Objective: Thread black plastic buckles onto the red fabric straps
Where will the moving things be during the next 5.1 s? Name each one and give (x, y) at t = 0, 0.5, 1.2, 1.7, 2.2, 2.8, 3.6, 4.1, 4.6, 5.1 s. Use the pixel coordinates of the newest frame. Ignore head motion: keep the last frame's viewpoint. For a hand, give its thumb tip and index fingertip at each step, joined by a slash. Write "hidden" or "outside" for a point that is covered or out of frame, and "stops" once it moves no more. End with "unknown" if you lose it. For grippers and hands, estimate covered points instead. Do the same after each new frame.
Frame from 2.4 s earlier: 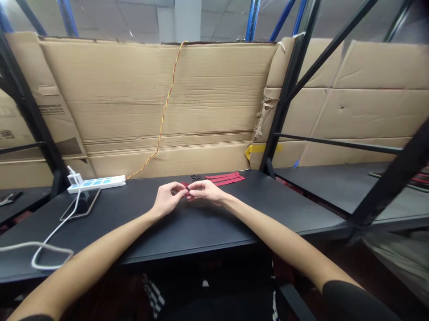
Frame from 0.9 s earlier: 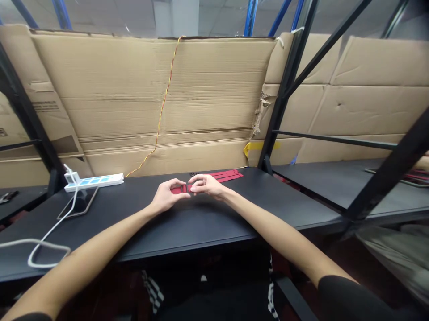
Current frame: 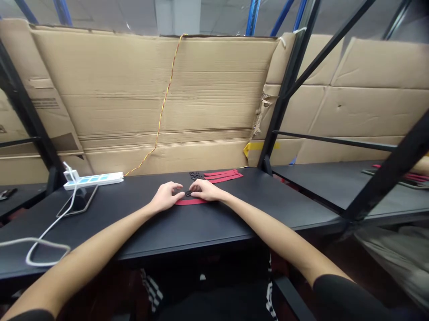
red fabric strap: (192, 202) (191, 200) (190, 193) (189, 196) (189, 199) (186, 193) (187, 192) (187, 192) (187, 187) (164, 188)
black plastic slider buckle: hidden hidden hidden hidden hidden (190, 186) (189, 185) (188, 190) (179, 188) (167, 188)
black plastic loop buckle: (188, 193) (176, 187) (181, 190) (184, 194) (186, 202) (182, 203) (183, 201) (180, 199) (173, 190) (160, 190)
left hand: (185, 194)/(185, 189) (177, 190)/(179, 186) (184, 190)/(184, 186) (187, 193)/(188, 188) (172, 184)/(174, 185) (188, 190)/(188, 190) (188, 190)/(187, 191) (188, 191)/(184, 191) (184, 194)/(185, 188) (162, 191)/(159, 192)
right hand: (192, 195)/(190, 192) (193, 204)/(189, 196) (189, 193)/(190, 195) (188, 195)/(190, 200) (201, 197)/(199, 191) (193, 194)/(190, 185) (192, 186)/(187, 184) (190, 189)/(188, 190) (195, 186)/(196, 184) (211, 184)/(212, 186)

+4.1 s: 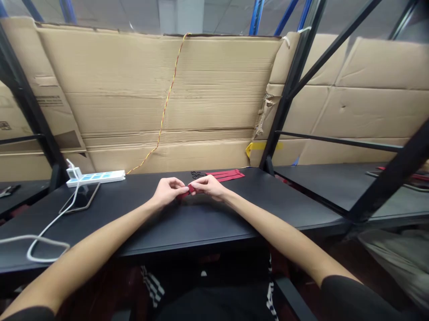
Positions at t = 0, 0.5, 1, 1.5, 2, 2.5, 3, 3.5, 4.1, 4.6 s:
red fabric strap: (190, 190) (190, 185) (165, 186) (161, 185) stops
red fabric strap: (231, 177) (231, 177) (232, 178) (180, 210) (177, 201) (165, 200) (162, 200) (167, 196) (166, 201) (187, 191)
black plastic slider buckle: (190, 188) (181, 186) (168, 186) (157, 186) stops
black plastic loop buckle: (182, 197) (175, 188) (161, 189) (150, 189) stops
black plastic slider buckle: hidden hidden hidden hidden (199, 187) (195, 190) (190, 192) (188, 194) (189, 191) (188, 188)
left hand: (190, 189)/(185, 190) (186, 193)/(187, 187) (163, 190)/(161, 191) (189, 203)/(194, 202) (186, 202)/(186, 203) (183, 204)/(186, 200) (187, 196)/(185, 198) (189, 195)/(188, 196) (190, 195)/(189, 195) (188, 190)/(187, 191)
right hand: (192, 188)/(189, 189) (197, 185)/(198, 184) (213, 184)/(214, 186) (203, 181)/(198, 180) (203, 188)/(198, 188) (198, 193)/(194, 191) (193, 195)/(192, 191) (193, 197)/(190, 192) (191, 194)/(188, 192) (190, 190)/(188, 187)

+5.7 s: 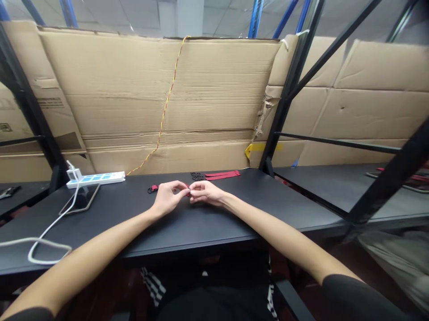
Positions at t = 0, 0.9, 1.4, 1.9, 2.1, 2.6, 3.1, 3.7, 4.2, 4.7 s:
red fabric strap: (188, 191) (183, 189) (183, 190) (191, 198) (193, 201) (185, 202) (201, 196) (200, 192) (201, 194) (195, 193)
black plastic slider buckle: (189, 189) (187, 189) (186, 189) (203, 196) (203, 196) (211, 193) (220, 190) (224, 191) (227, 193) hidden
black plastic loop buckle: hidden hidden hidden hidden (198, 185) (180, 193) (180, 192) (182, 192) stops
left hand: (189, 189)/(189, 191) (192, 197)/(190, 188) (190, 196)/(189, 187) (185, 198)/(187, 201) (187, 199)/(188, 198) (182, 198)/(185, 193) (182, 192)/(179, 192) (183, 195)/(181, 196) (184, 199)/(185, 197) (185, 191)/(182, 194)
right hand: (192, 195)/(190, 192) (193, 192)/(192, 189) (193, 192)/(192, 189) (205, 185)/(204, 185) (199, 187)/(196, 184) (193, 198)/(188, 200) (187, 201)/(189, 198) (190, 193)/(191, 193) stops

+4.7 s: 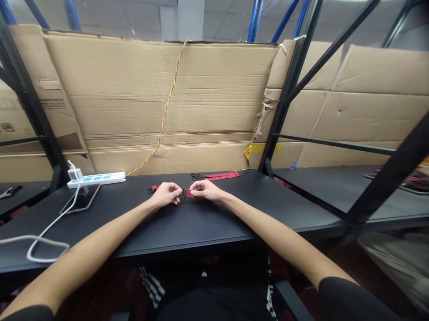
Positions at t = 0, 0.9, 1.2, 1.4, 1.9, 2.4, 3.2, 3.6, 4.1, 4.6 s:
red fabric strap: (194, 193) (195, 199) (187, 197) (185, 197) (186, 195) (187, 197) (186, 194) (186, 195) (186, 195) (184, 192)
black plastic slider buckle: hidden hidden (200, 194) (199, 193) (191, 190) (191, 193) (190, 191) (189, 192) (189, 191) (187, 188)
black plastic loop buckle: (184, 193) (185, 195) (185, 199) (184, 200) (178, 205) hidden hidden hidden hidden hidden
left hand: (185, 191)/(182, 195) (181, 192)/(182, 193) (169, 183)/(170, 184) (174, 183)/(174, 183) (188, 193)/(188, 197) (189, 195)/(188, 200) (188, 193)/(185, 194) (188, 194)/(184, 193) (188, 194)/(184, 194) (187, 190)/(182, 190)
right hand: (191, 195)/(191, 194) (190, 193)/(188, 189) (201, 203)/(198, 194) (199, 201)/(197, 194) (189, 201)/(186, 191) (186, 205)/(184, 195) (186, 202)/(182, 190) (187, 202)/(183, 192) (189, 203)/(185, 191) (192, 190)/(185, 185)

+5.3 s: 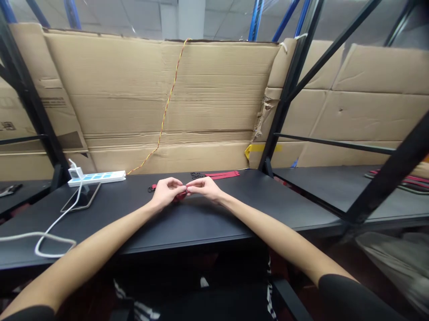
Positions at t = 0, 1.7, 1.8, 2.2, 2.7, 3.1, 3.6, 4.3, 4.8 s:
red fabric strap: (182, 193) (160, 189) stops
red fabric strap: (224, 176) (193, 191) (194, 191) (186, 194) (166, 199) (165, 201) (171, 196) (190, 189) (187, 187)
black plastic slider buckle: hidden hidden (202, 183) (200, 187) (196, 190) (194, 190) (193, 187) stops
left hand: (189, 189)/(184, 187) (186, 197)/(187, 193) (187, 199)/(188, 195) (188, 199)/(189, 195) (192, 198)/(191, 198) (189, 192)/(188, 194) (193, 189)/(193, 188) (193, 188)/(190, 189) (195, 194)/(191, 184)

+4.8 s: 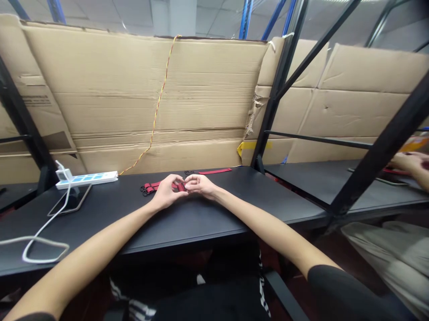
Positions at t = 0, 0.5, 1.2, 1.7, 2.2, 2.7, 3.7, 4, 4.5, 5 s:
red fabric strap: (180, 186) (180, 184) (184, 186) (188, 195) (178, 201) (182, 200) (194, 192) (194, 190) (193, 191) (186, 190)
black plastic loop buckle: hidden hidden hidden (188, 178) (178, 190) (173, 190) (176, 184) (178, 185) stops
left hand: (188, 193)/(184, 183) (187, 189)/(186, 181) (184, 190)/(184, 186) (182, 193)/(184, 193) (177, 194)/(179, 189) (177, 188)/(179, 185) (178, 187)/(177, 185) (178, 190)/(179, 186) (183, 186)/(179, 188) (181, 186)/(179, 187)
right hand: (187, 189)/(186, 183) (189, 184)/(192, 180) (193, 184)/(195, 181) (188, 180)/(188, 179) (181, 196)/(178, 194) (182, 204)/(182, 198) (186, 187)/(190, 191) (186, 186)/(190, 191) (185, 187)/(188, 191) (183, 188)/(185, 192)

